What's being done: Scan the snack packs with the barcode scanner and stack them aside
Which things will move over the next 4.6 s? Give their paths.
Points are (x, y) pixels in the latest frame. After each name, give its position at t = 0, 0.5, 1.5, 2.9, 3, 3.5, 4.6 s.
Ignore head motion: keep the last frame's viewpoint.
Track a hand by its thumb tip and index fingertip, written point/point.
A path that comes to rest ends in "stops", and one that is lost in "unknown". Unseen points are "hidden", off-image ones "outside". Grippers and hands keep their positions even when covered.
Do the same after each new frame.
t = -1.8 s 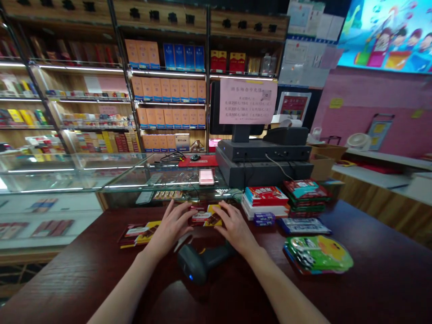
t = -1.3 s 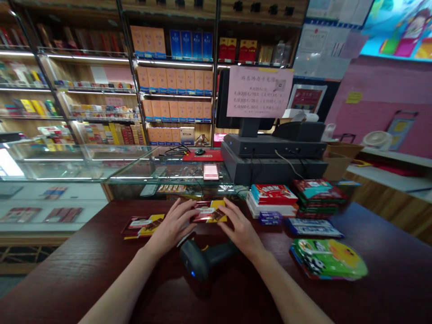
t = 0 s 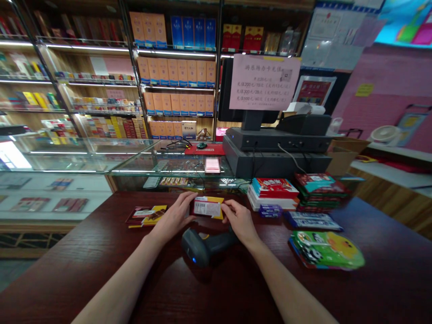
yellow and brown snack pack: (207, 207) (193, 194) (186, 193) (189, 194) (192, 196) (203, 202) (209, 202)
black barcode scanner: (205, 247) (205, 247) (204, 228) (204, 243) stops
left hand: (194, 215)/(199, 193) (181, 204)/(183, 186) (175, 202)/(177, 185) (178, 203)/(179, 187) (180, 204)/(181, 187) (189, 208)/(193, 192) (194, 204)/(194, 199)
right hand: (222, 204)/(220, 208) (216, 232)/(212, 211) (213, 241)/(206, 218) (215, 260)/(205, 231) (213, 245)/(206, 224) (220, 215)/(217, 200) (223, 206)/(222, 197)

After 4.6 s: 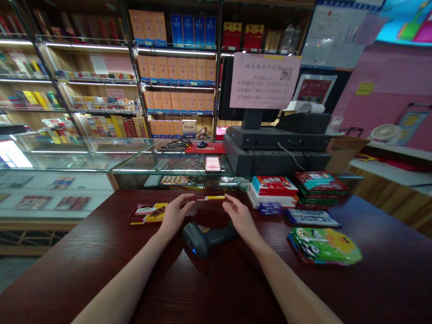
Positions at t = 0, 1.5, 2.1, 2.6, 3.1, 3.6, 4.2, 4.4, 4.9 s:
yellow and brown snack pack: (210, 199) (182, 196) (155, 207) (151, 209) (150, 211) stops
left hand: (195, 201)/(195, 196) (164, 206)/(168, 185) (133, 220)/(142, 198) (128, 222)/(142, 201) (128, 223)/(142, 201) (128, 222)/(143, 202) (131, 210)/(139, 197) (139, 201)/(144, 190) (187, 203)/(190, 187)
right hand: (224, 204)/(222, 194) (197, 205)/(194, 186) (167, 217)/(169, 198) (161, 221)/(166, 203) (161, 223)/(164, 205) (160, 227)/(166, 209) (171, 213)/(172, 200) (179, 211)/(178, 198) (215, 209)/(209, 193)

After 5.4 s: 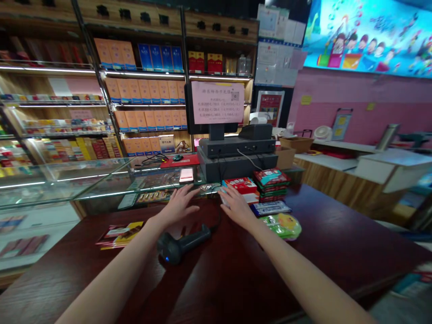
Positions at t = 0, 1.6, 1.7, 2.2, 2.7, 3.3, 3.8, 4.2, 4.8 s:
red snack pack with blue ends: (240, 184) (235, 187) (233, 187) (209, 191) (183, 199) (179, 203) (180, 210) (179, 211) (175, 209)
left hand: (196, 207)/(200, 190) (230, 205)/(228, 189) (226, 206)/(226, 190) (196, 212)/(197, 196) (165, 211)/(167, 199) (161, 218)/(162, 198) (163, 223)/(162, 197) (161, 221)/(162, 198) (158, 220)/(158, 199)
right hand: (223, 205)/(218, 192) (248, 194)/(244, 186) (246, 195)/(242, 186) (224, 200)/(219, 191) (201, 205)/(197, 198) (196, 203)/(194, 201) (196, 201)/(194, 200) (196, 201)/(194, 200) (195, 208)/(194, 197)

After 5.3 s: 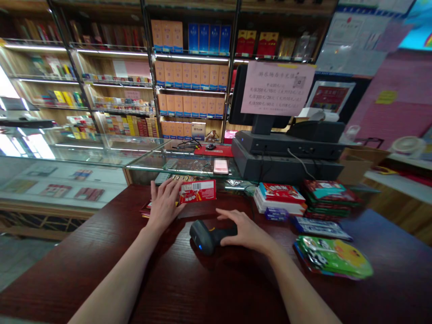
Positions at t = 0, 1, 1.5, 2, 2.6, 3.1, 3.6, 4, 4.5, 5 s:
black barcode scanner: (210, 238) (211, 222) (214, 215) (210, 227) (208, 235) stops
red snack pack with blue ends: (196, 191) (193, 191) (194, 191) (194, 190) (196, 189) (207, 198) (210, 199) (211, 197) stops
left hand: (183, 201)/(183, 181) (178, 201)/(180, 181) (179, 200)/(181, 180) (179, 200)/(180, 180) (181, 200)/(181, 180) (190, 204)/(193, 184) (191, 205)/(196, 185) (195, 204)/(193, 181) (195, 198)/(193, 188) (197, 201)/(193, 194)
right hand: (221, 245)/(216, 210) (220, 234)/(214, 213) (222, 227)/(218, 211) (218, 239)/(213, 221) (218, 251)/(211, 226) (229, 210)/(228, 196) (227, 211)/(226, 195) (226, 210)/(227, 194) (228, 205)/(228, 198) (228, 208)/(230, 196)

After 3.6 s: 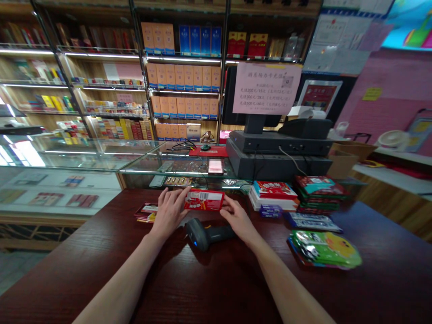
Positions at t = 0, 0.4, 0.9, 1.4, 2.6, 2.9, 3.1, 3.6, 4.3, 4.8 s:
red snack pack with blue ends: (205, 200) (206, 197) (205, 196) (207, 195) (176, 187) (168, 189) (164, 193) (161, 196) stops
left hand: (186, 207)/(190, 187) (189, 205)/(187, 183) (190, 199)/(187, 189) (191, 203)/(188, 195) (162, 196)/(166, 178) (158, 194)/(161, 182) (155, 192)/(160, 184) (153, 191)/(155, 187) (150, 194)/(153, 188) (147, 194)/(151, 189)
right hand: (222, 211)/(221, 194) (221, 210)/(222, 194) (222, 204)/(222, 197) (222, 208)/(225, 195) (191, 200)/(189, 177) (181, 203)/(181, 181) (179, 205)/(179, 186) (173, 206)/(177, 190) stops

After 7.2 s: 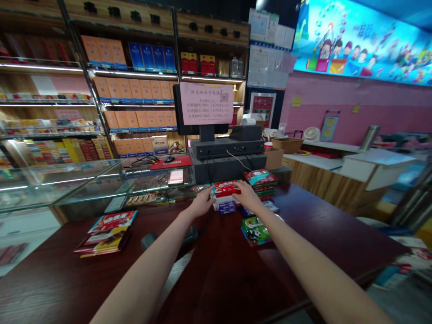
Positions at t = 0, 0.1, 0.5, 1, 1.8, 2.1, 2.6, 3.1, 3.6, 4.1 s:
red snack pack with blue ends: (226, 188) (227, 188) (227, 188) (226, 188) (219, 192) (208, 195) (192, 196) (174, 201) (165, 205) (163, 208)
left hand: (215, 200)/(217, 186) (217, 199)/(217, 185) (223, 196)/(216, 184) (223, 197)/(217, 185) (213, 203)/(207, 190) (203, 207)/(197, 192) (182, 210)/(180, 194) (159, 212)/(160, 199) (146, 213)/(148, 204) (145, 222)/(147, 210)
right hand: (234, 194)/(233, 183) (235, 194)/(234, 182) (235, 195)/(235, 181) (234, 195)/(235, 182) (225, 203)/(228, 188) (217, 206)/(219, 191) (201, 211)/(202, 194) (188, 215)/(185, 196) (184, 214)/(176, 202) (182, 213)/(178, 207)

